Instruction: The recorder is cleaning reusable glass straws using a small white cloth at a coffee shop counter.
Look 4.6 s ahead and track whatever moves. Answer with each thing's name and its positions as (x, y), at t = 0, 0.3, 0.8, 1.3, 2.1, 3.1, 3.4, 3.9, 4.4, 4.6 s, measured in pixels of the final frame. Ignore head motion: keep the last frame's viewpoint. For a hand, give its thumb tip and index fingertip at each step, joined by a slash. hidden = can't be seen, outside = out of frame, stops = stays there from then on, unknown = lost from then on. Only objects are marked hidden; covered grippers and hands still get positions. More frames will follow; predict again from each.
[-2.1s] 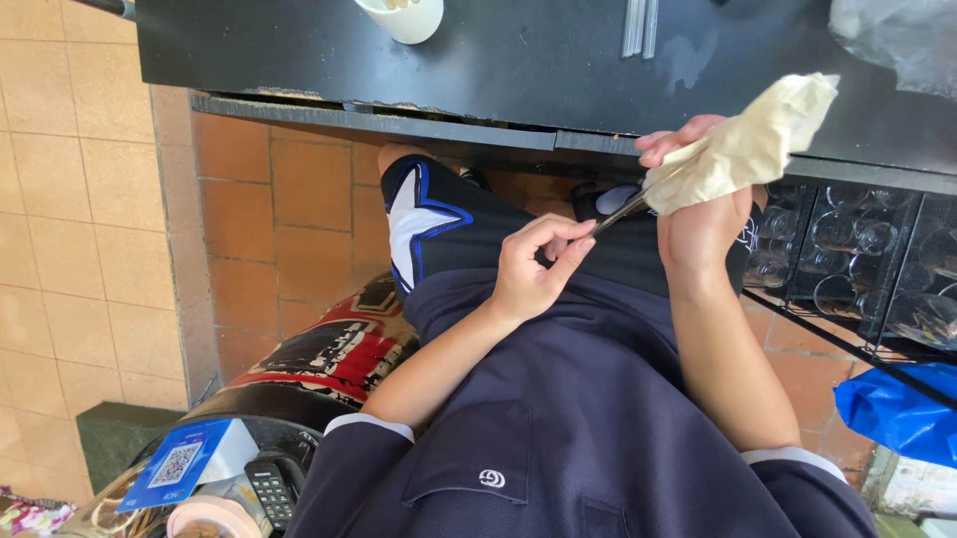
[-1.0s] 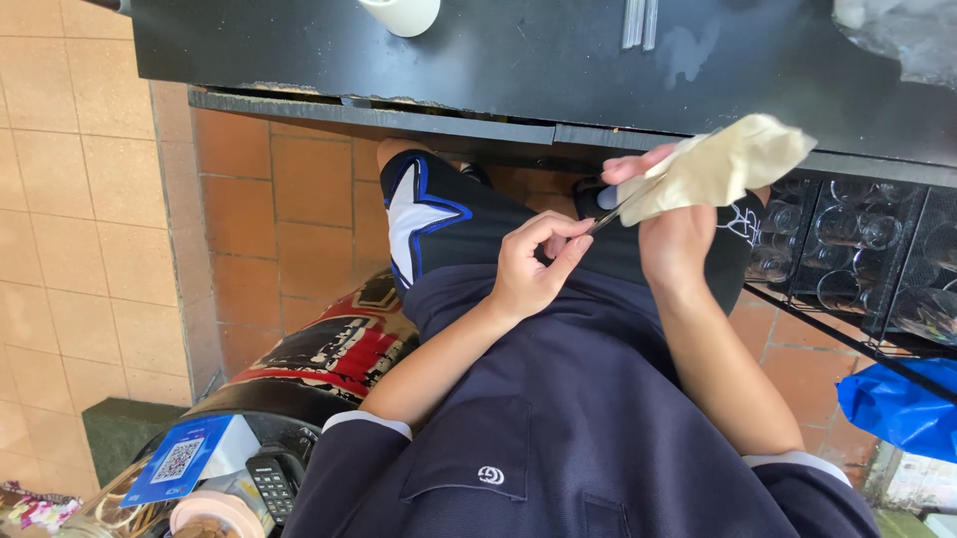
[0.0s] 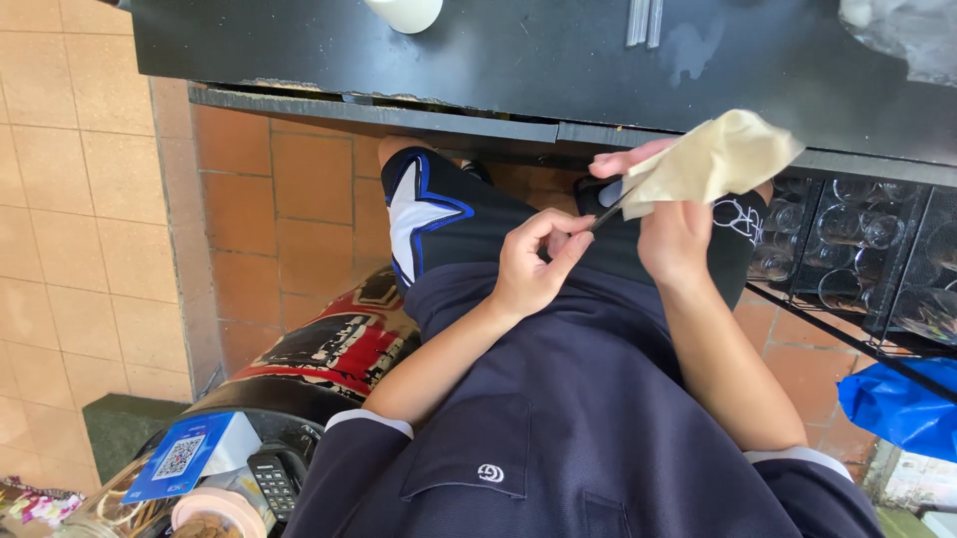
small white cloth: (715, 161) (651, 172) (732, 149) (673, 188) (625, 209) (637, 212) (626, 203) (657, 199) (698, 185) (760, 164)
clear glass straw: (646, 182) (645, 173) (652, 180) (650, 180) (659, 184) (668, 185) (659, 174) (679, 189) (686, 193) (679, 203)
left hand: (589, 240)/(591, 227) (583, 231)/(583, 214) (580, 234)/(585, 219) (584, 230)/(592, 217) (598, 240)/(589, 236) (596, 238)/(591, 232) (593, 231)/(588, 220) (602, 245)/(602, 231) stops
right hand: (657, 168)/(640, 158) (604, 204)/(580, 187) (713, 144)/(700, 102) (669, 175)/(687, 152) (637, 187)/(618, 196) (640, 195)/(632, 185) (614, 194)/(608, 177) (699, 159)/(693, 120) (715, 172)/(669, 189) (776, 141)/(739, 166)

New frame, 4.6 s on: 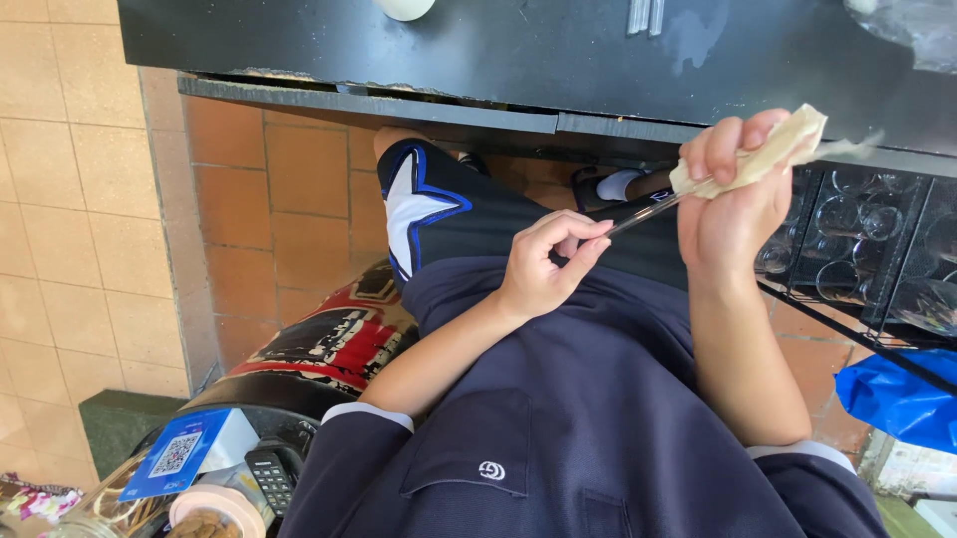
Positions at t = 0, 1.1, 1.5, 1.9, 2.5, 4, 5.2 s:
small white cloth: (763, 154) (698, 168) (616, 206) (692, 160) (601, 216) (564, 192) (547, 251)
clear glass straw: (680, 194) (659, 190) (653, 169) (659, 186) (654, 180) (562, 203) (548, 220)
left hand: (603, 241)/(602, 230) (594, 236)/(594, 224) (588, 230)/(581, 225) (597, 240)/(597, 228) (581, 233)/(572, 221) (547, 203)/(550, 178) (508, 180)/(506, 149)
right hand: (779, 129)/(741, 155) (721, 143)/(675, 166) (612, 191)/(573, 202) (722, 131)/(674, 137) (598, 204)/(560, 198) (583, 219)/(588, 212) (556, 238)/(564, 261)

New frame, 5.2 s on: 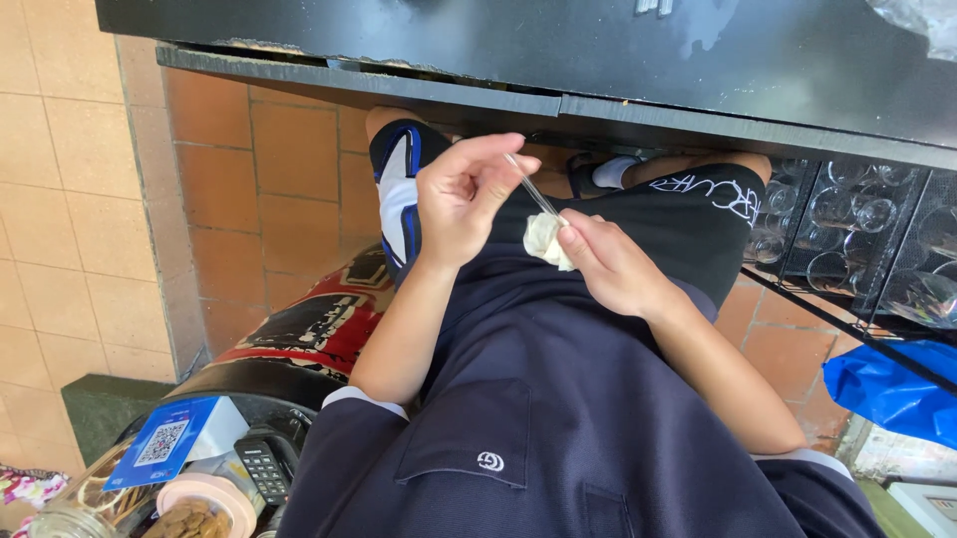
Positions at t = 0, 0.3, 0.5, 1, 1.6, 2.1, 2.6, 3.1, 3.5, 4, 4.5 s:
small white cloth: (547, 241) (555, 228) (540, 225) (554, 225) (556, 224) (541, 211) (566, 232) (545, 230) (566, 234) stops
clear glass straw: (550, 209) (565, 195) (549, 204) (545, 197) (565, 200) (543, 194) (563, 212) (533, 211) (556, 215) stops
left hand: (510, 167)/(508, 134) (554, 198)/(555, 166) (527, 184)/(520, 159) (496, 164)/(486, 141) (547, 191)/(549, 172) (532, 191)/(532, 181) (541, 188)/(546, 177) (509, 188)/(507, 184) (540, 200)/(541, 180) (560, 212)/(560, 204) (513, 183)/(515, 178)
right hand: (557, 228)/(565, 251) (571, 209)/(552, 211) (557, 217)/(560, 230) (565, 215)/(573, 232) (566, 210)/(568, 229) (543, 226)/(555, 225) (570, 235)/(564, 252) (541, 251)/(552, 243) (568, 241)/(565, 255) (565, 244)/(559, 245) (568, 244)/(563, 256)

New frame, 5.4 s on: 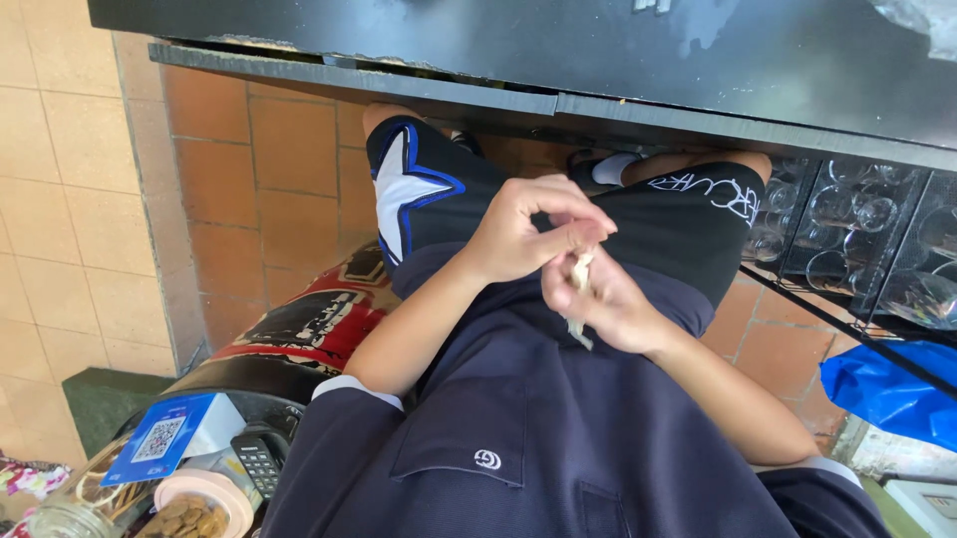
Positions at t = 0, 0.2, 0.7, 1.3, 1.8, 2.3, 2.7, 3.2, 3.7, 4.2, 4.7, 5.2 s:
small white cloth: (580, 278) (571, 282) (581, 262) (565, 234) (558, 223) (556, 227) (548, 230) (585, 211) (565, 219) (564, 242) (624, 184) (553, 231)
clear glass straw: (580, 257) (578, 252) hidden hidden (548, 202) (541, 199) (528, 197) (491, 181) (554, 189) (556, 195) (517, 180) (559, 194)
left hand: (599, 232)/(606, 223) (589, 232)/(593, 224) (592, 235)/(599, 228) (574, 209)/(568, 197) (527, 170)/(520, 162) (504, 159)/(502, 153) (502, 167)/(512, 151) (472, 160)/(485, 144) (561, 200)/(571, 186) (550, 185)/(561, 175) (507, 167)/(507, 164) (555, 186)/(552, 158)
right hand: (566, 280)/(564, 268) (548, 313)/(541, 304) (573, 271)/(560, 288) (583, 233)/(558, 264) (565, 225)/(556, 240) (563, 228)/(559, 242) (559, 231)/(559, 249) (589, 213)/(571, 209) (580, 207)/(581, 210) (567, 221)/(558, 211) (652, 172)/(623, 158) (576, 217)/(567, 220)

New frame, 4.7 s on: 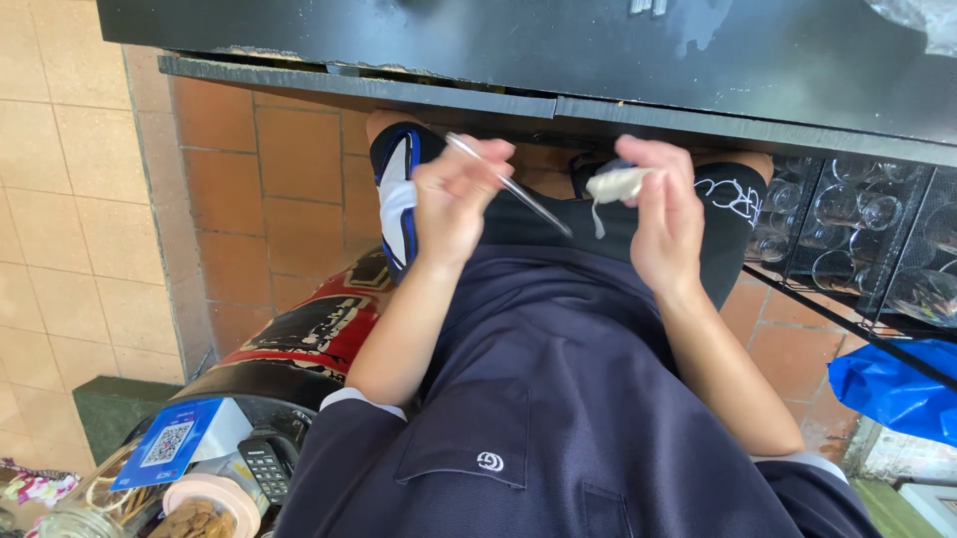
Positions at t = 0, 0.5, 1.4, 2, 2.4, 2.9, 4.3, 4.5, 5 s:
small white cloth: (616, 185) (548, 233) (549, 221) (570, 209) (576, 186) (662, 158) (625, 173) (593, 183) (559, 202)
clear glass straw: (508, 184) (553, 195) (547, 188) (475, 163) (537, 173) (638, 189) outside stops
left hand: (500, 172)/(500, 169) (548, 189)/(544, 161) (521, 179)/(546, 161) (464, 148)/(493, 148) (583, 222)/(589, 222) (588, 230)/(573, 262) (630, 187)/(622, 142) (578, 195)/(577, 183) (556, 203)/(549, 212)
right hand: (643, 172)/(615, 160) (570, 218)/(561, 222) (582, 207)/(567, 209) (597, 205)/(582, 208) (591, 200)/(567, 175) (683, 160)/(637, 162) (659, 176)/(615, 170) (629, 182)/(590, 181) (579, 211)/(586, 205)

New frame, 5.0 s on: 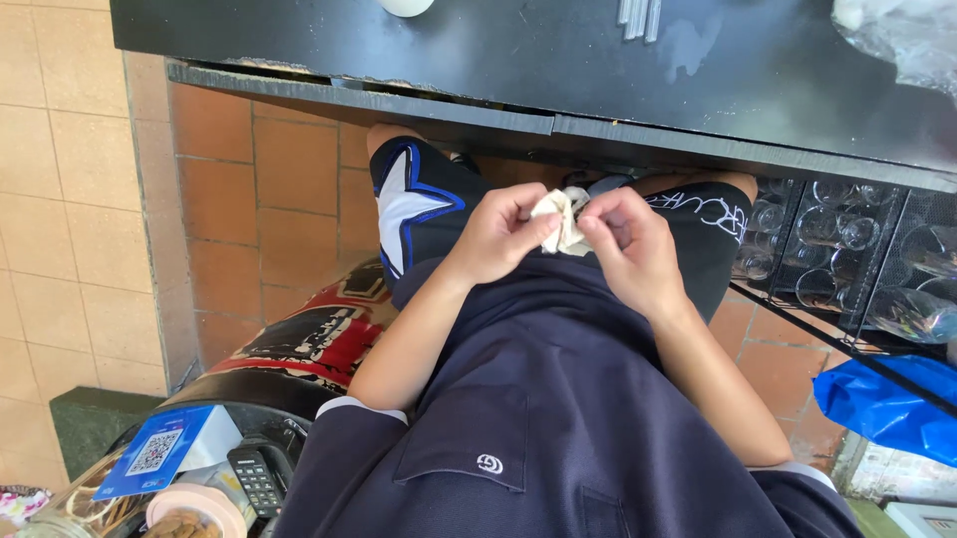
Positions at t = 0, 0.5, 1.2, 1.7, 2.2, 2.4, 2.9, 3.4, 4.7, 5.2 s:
small white cloth: (559, 221) (539, 217) (642, 216) (654, 214) (665, 212) (637, 206) (620, 225) (635, 221) (626, 228) (644, 204)
left hand: (557, 222)/(550, 231) (508, 206)/(533, 208) (557, 240)/(528, 244) (578, 228)/(562, 224) (574, 229)/(555, 223) (583, 251)/(569, 223) (539, 190)/(534, 198) outside (365, 139)/(338, 136) (599, 266)/(593, 244)
right hand: (579, 230)/(586, 224) (612, 207)/(610, 194) (625, 220)/(614, 200) (629, 211)/(647, 156) (580, 239)/(635, 163) (617, 210)/(613, 168) (617, 223)/(610, 188) (622, 215)/(612, 199) (610, 229)/(606, 201) (608, 200)/(625, 170)

